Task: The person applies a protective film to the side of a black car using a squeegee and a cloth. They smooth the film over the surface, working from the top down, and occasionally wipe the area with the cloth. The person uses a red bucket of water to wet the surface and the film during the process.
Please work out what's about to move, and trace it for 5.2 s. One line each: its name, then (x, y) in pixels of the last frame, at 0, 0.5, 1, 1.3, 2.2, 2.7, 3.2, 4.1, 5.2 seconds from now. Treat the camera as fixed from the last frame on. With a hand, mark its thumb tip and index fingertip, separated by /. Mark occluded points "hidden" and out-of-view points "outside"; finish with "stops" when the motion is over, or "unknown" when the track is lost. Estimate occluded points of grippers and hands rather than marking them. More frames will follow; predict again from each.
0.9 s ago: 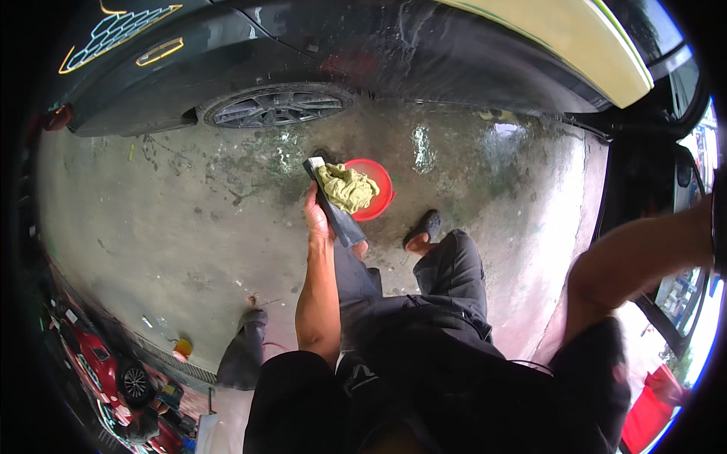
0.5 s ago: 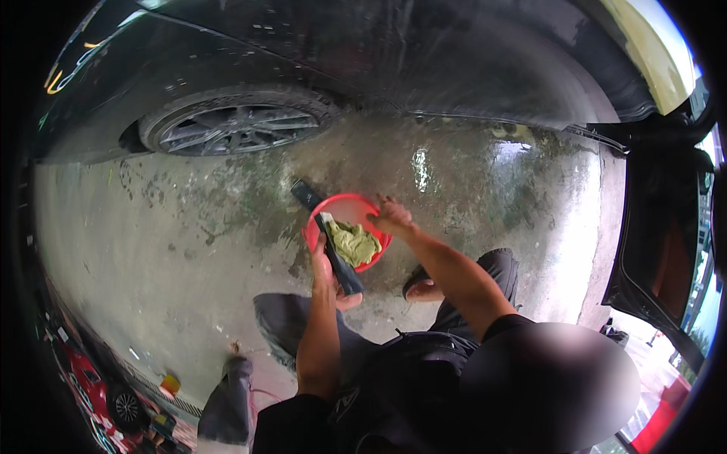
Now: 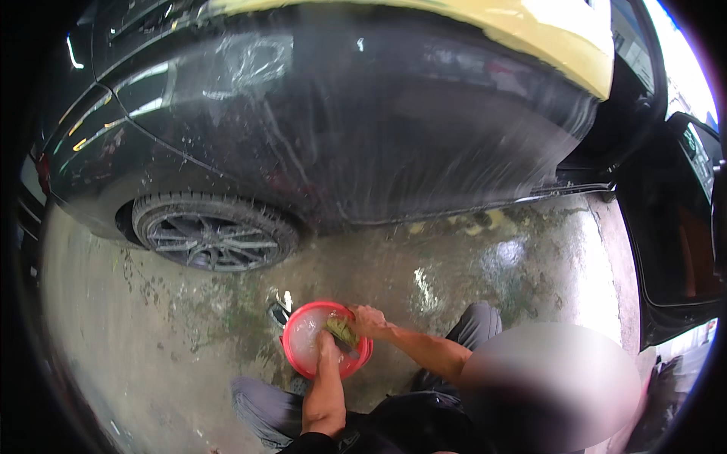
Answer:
long dark sanding block: (337, 344) (380, 307) (458, 131) (488, 27) (548, 56) (543, 58) (563, 68) (571, 75) (579, 81)
yellow cloth: (342, 331) (427, 297) stops
red plastic bucket: (326, 339) (413, 298) stops
left hand: (320, 326)/(329, 321) (390, 287)/(384, 282) (457, 150)/(498, 122) (484, 45)/(527, 36) (541, 66)/(572, 65) (540, 64)/(571, 64) (564, 79)/(588, 80) (577, 84)/(600, 86) (584, 92)/(605, 92)
right hand: (344, 319)/(345, 309) (423, 281)/(425, 276) (576, 135)/(579, 138) (581, 119)/(573, 124) (577, 124)/(565, 125) stops

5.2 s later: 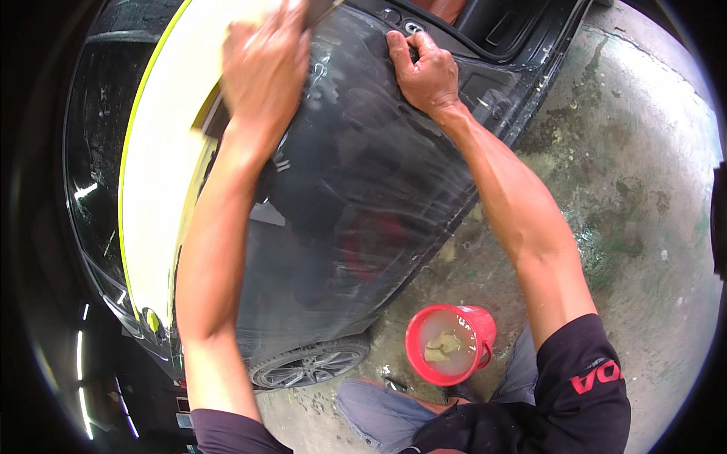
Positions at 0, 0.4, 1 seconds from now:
long dark sanding block: (268, 62) (260, 73) (223, 144)
left hand: (304, 36)/outside (296, 44)/(296, 1) (249, 125)/(240, 86)
right hand: (388, 41)/(404, 52) (389, 38)/(406, 49) (404, 30)/(418, 45)

